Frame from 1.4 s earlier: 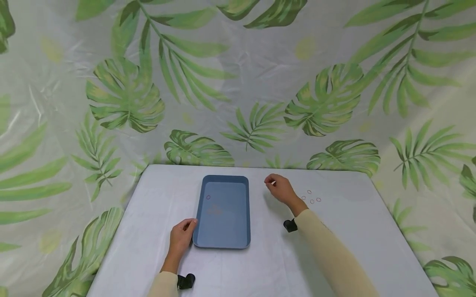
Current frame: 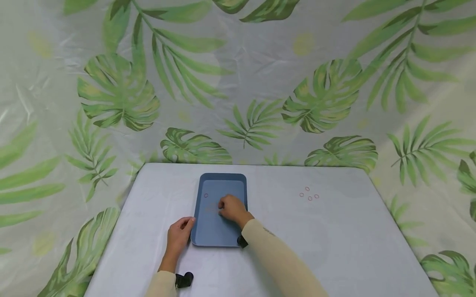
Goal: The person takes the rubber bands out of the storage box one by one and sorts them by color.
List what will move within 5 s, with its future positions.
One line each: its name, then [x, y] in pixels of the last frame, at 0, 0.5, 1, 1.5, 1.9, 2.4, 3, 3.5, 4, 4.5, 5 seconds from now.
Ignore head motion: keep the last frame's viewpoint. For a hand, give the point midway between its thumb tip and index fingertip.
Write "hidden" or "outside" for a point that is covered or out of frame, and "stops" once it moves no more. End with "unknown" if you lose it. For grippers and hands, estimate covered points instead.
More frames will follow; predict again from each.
orange rubber band: [218, 209] [219, 209] [220, 207] [224, 200] [248, 184] [282, 195] [280, 201] [276, 200] stops
right hand: [223, 209] [224, 207] [226, 207] [228, 199] [253, 185] [285, 193] [285, 199] [281, 201] [280, 200] [266, 192] [244, 192]

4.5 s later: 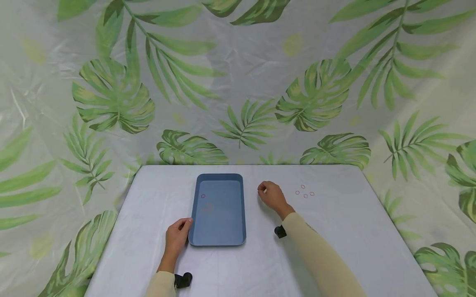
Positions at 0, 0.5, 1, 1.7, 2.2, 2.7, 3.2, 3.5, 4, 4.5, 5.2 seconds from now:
orange rubber band: [210, 207] [210, 207] [210, 207] [210, 207] [211, 209] [212, 206] [235, 196] [266, 199] [279, 203] [273, 202] [273, 202]
right hand: [261, 191] [240, 191] [224, 203] [216, 209] [215, 211] [217, 207] [240, 196] [270, 198] [283, 201] [277, 201] [277, 201]

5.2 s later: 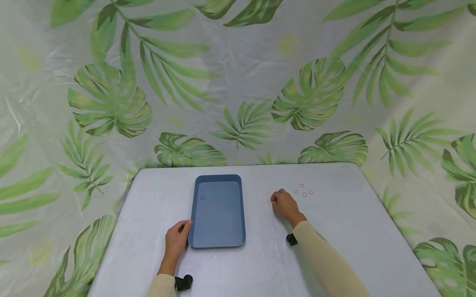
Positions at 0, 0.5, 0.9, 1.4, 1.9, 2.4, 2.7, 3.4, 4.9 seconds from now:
orange rubber band: [205, 210] [205, 210] [205, 210] [205, 210] [205, 210] [205, 210] [205, 210] [210, 208] [282, 193]
right hand: [275, 201] [276, 200] [266, 190] [230, 195] [218, 204] [216, 204] [214, 206] [214, 209] [283, 191]

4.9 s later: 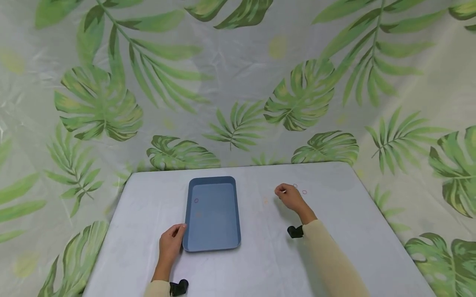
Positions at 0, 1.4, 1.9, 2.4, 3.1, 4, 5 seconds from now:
orange rubber band: [276, 193] [268, 204] stops
orange rubber band: [200, 217] [200, 217] [200, 217] [200, 217] [200, 217] [199, 216] [236, 211]
right hand: [277, 192] [272, 206] [270, 202] [236, 197] [211, 210] [204, 215] [241, 210]

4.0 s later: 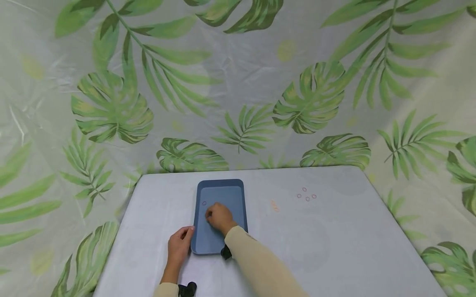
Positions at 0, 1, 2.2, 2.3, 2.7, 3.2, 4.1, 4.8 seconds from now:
orange rubber band: [207, 219] [245, 214] [279, 205] stops
red rubber band: [205, 203] [205, 203] [205, 203] [205, 203] [205, 203] [205, 203] [205, 205] [215, 200]
right hand: [212, 218] [249, 213] [284, 205] [284, 205] [264, 192] [225, 201] [210, 205] [219, 202]

